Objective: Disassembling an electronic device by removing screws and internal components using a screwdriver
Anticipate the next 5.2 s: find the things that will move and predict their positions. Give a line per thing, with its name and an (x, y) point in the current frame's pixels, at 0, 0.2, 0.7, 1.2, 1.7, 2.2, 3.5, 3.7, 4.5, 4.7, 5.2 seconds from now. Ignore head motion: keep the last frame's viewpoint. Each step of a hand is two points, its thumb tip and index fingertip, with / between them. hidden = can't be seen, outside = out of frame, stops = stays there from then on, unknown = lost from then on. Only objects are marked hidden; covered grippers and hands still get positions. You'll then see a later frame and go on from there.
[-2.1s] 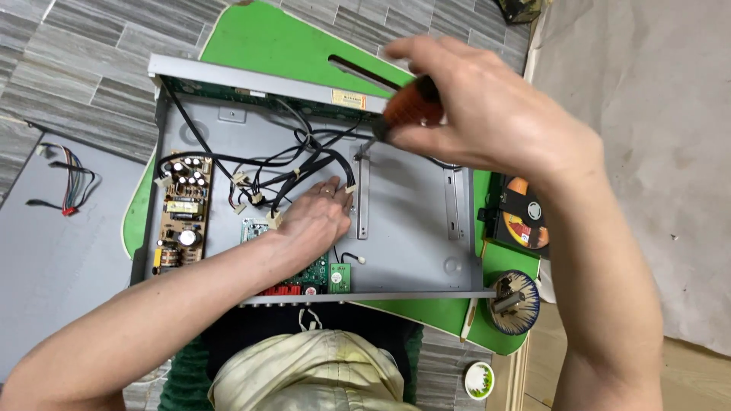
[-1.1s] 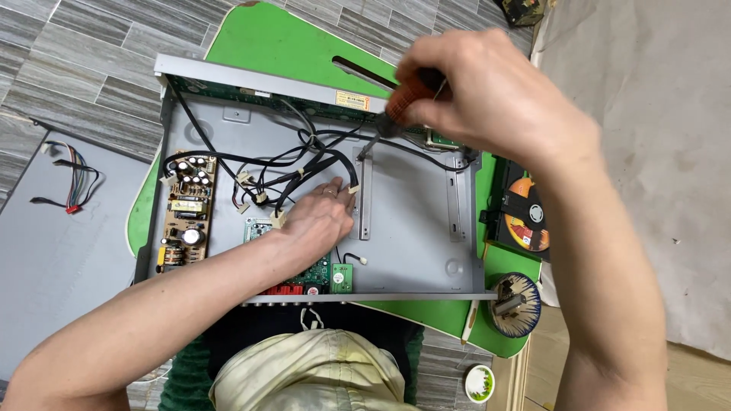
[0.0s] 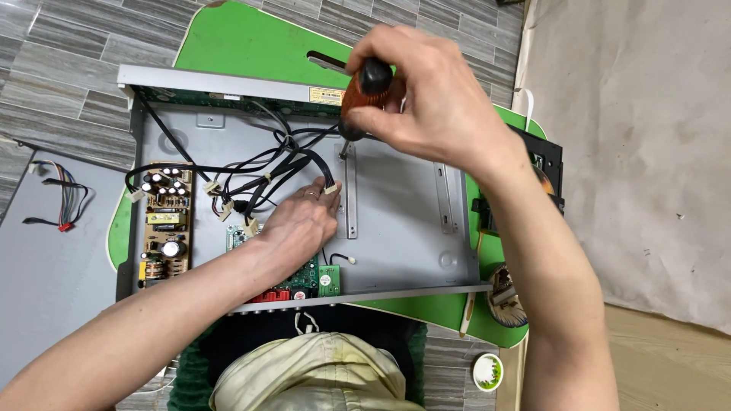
orange and black screwdriver: (362, 103) (364, 97) (442, 64) (637, 306) (540, 292) (518, 279) (571, 351) (649, 357) (584, 341) (557, 341) (485, 344)
small screw: hidden hidden hidden hidden hidden hidden (496, 285) (486, 284) (424, 291) (404, 290) (385, 302)
left hand: (307, 211)/(332, 197) (310, 212)/(334, 192) (309, 221)/(332, 194) (289, 231)/(336, 202) (420, 334)/(445, 314) (425, 330)/(446, 314) (478, 300)/(487, 290) (477, 290)/(482, 280) (424, 293)/(423, 281) (408, 293)/(406, 283) (392, 300)/(394, 298)
right hand: (360, 105)/(356, 76) (348, 90)/(380, 63) (429, 63)/(455, 41) (596, 290)/(600, 284) (534, 290)/(530, 281) (514, 282)/(529, 287) (587, 364)/(620, 362) outside outside/(711, 395) outside/(682, 395) (635, 409)/outside

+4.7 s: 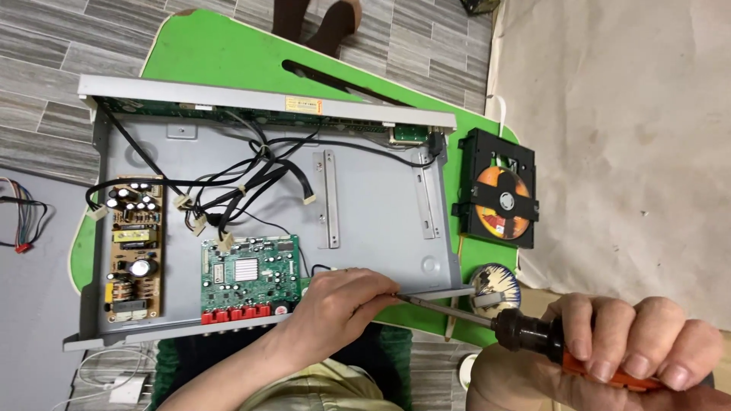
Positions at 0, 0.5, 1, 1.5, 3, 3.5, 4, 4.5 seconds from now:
orange and black screwdriver: (546, 338) (481, 346) (437, 255) (365, 203) (341, 186) (350, 183) stops
small screw: (395, 296) (377, 309) (327, 241) (284, 214) (288, 204) (307, 204) stops
left hand: (399, 298)/(396, 288) (382, 306)/(384, 304) (345, 292)/(325, 248) (361, 319)/(322, 249) (356, 321)/(321, 256) stops
right hand: (725, 400)/(665, 383) (630, 401)/(595, 407) (577, 280)/(526, 262) (431, 180)/(419, 183) (358, 198)/(341, 157) (337, 186)/(373, 173) (349, 187)/(358, 153) (341, 194)/(368, 165)

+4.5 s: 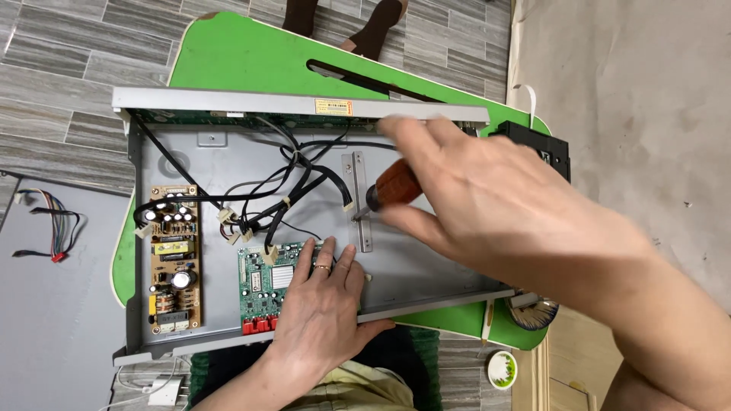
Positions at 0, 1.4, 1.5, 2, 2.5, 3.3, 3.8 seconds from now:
right hand: (387, 203)/(414, 171) (381, 208)/(412, 176) (390, 225)/(392, 173) (387, 188)/(424, 172) (398, 193)/(415, 178) (393, 208)/(410, 161) (390, 200)/(426, 176)

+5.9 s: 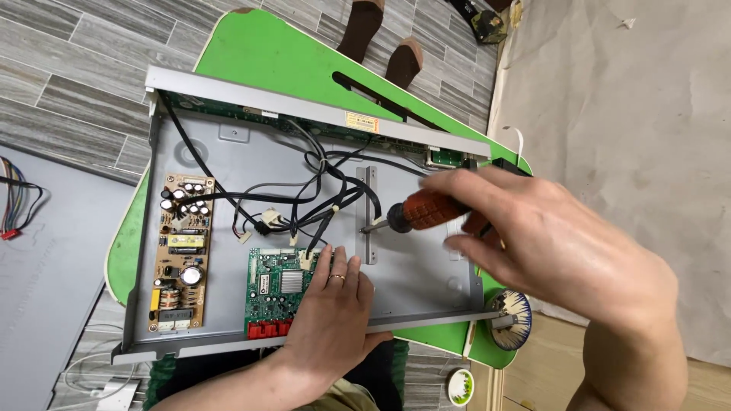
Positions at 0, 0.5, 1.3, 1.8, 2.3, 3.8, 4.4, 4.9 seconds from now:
orange and black screwdriver: (425, 210) (437, 213) (452, 222) (436, 213) (460, 228) (635, 346) (584, 319) (570, 306)
long metal mounting bracket: hidden hidden hidden hidden hidden (471, 213) (470, 213) (503, 255)
left hand: (394, 339)/(359, 275) (393, 348)/(370, 274) (398, 341)/(382, 272) (399, 339)/(381, 271) (398, 341)/(379, 274) (456, 263)/(472, 247) (463, 263)/(457, 253) (481, 285)/(471, 276)
right hand: (437, 241)/(430, 193) (430, 220)/(478, 219) (461, 244)/(450, 198) (429, 211)/(473, 218) (449, 228)/(479, 224) (612, 328)/(612, 327) (561, 305)/(567, 302) (548, 297)/(550, 287)

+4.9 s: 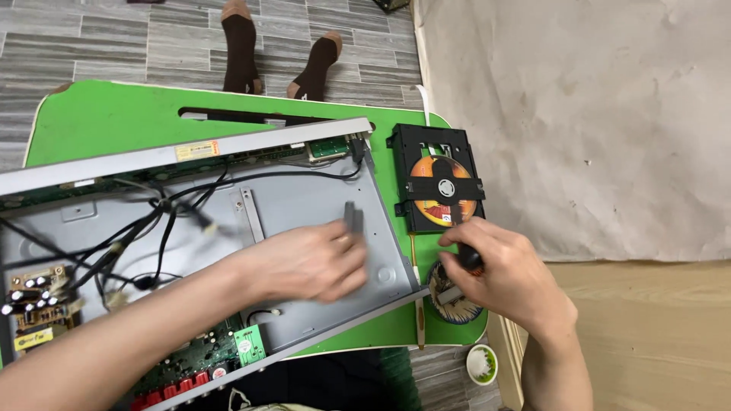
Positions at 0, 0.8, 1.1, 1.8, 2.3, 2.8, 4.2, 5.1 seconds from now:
orange and black screwdriver: (469, 259) (430, 259) (442, 266) (498, 311) (480, 308) (369, 229) (433, 216) (479, 294)
long metal mounting bracket: (353, 234) (359, 264) (339, 238) (358, 213) (368, 219) (353, 208) (373, 211) (387, 206)
left hand: (358, 272)/(354, 264) (338, 325)/(332, 311) (356, 292)/(350, 278) (356, 257)/(376, 240) (347, 235)/(374, 216) (325, 173)/(324, 172) (350, 205)/(359, 194) (358, 216)/(375, 208)
right hand: (446, 257)/(440, 246) (403, 264)/(390, 232) (418, 270)/(410, 238) (469, 308)/(463, 273) (458, 302)/(453, 283) (356, 241)/(375, 228) (425, 226)/(430, 226) (471, 302)/(469, 288)

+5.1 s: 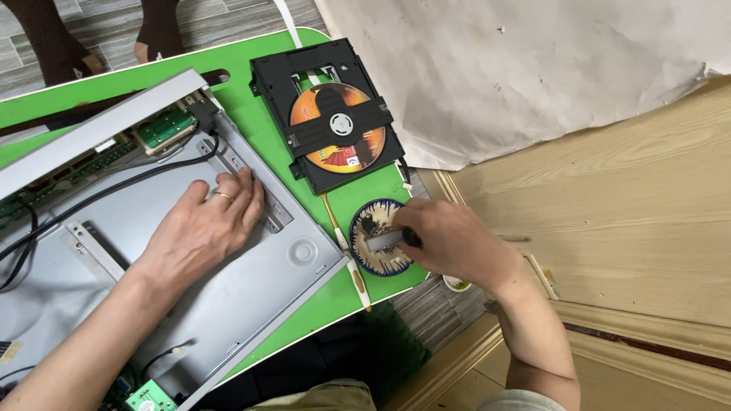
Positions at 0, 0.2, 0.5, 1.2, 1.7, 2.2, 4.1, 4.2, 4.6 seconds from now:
orange and black screwdriver: (410, 236) (432, 218) (417, 220) (413, 222) (418, 223) (525, 252) (499, 334) (489, 326) (497, 252)
small screw: hidden hidden hidden hidden hidden hidden (345, 240) (342, 241) (330, 238)
small gray metal block: (384, 241) (397, 215) (385, 216) (377, 216) hidden hidden (369, 229) stops
left hand: (234, 204)/(253, 186) (262, 211)/(268, 204) (366, 242)/(363, 254) (375, 242)/(378, 249) (366, 234)/(372, 245) (386, 243)/(388, 243) (339, 247)/(342, 243) (334, 245)/(338, 241) (293, 259)/(308, 245)
right hand: (403, 248)/(398, 232) (416, 234)/(412, 216) (402, 235)/(404, 218) (401, 231)/(402, 217) (405, 232)/(402, 214) (513, 222)/(512, 217) (589, 364)/(575, 351) (670, 406)/outside (703, 294)/(628, 281)

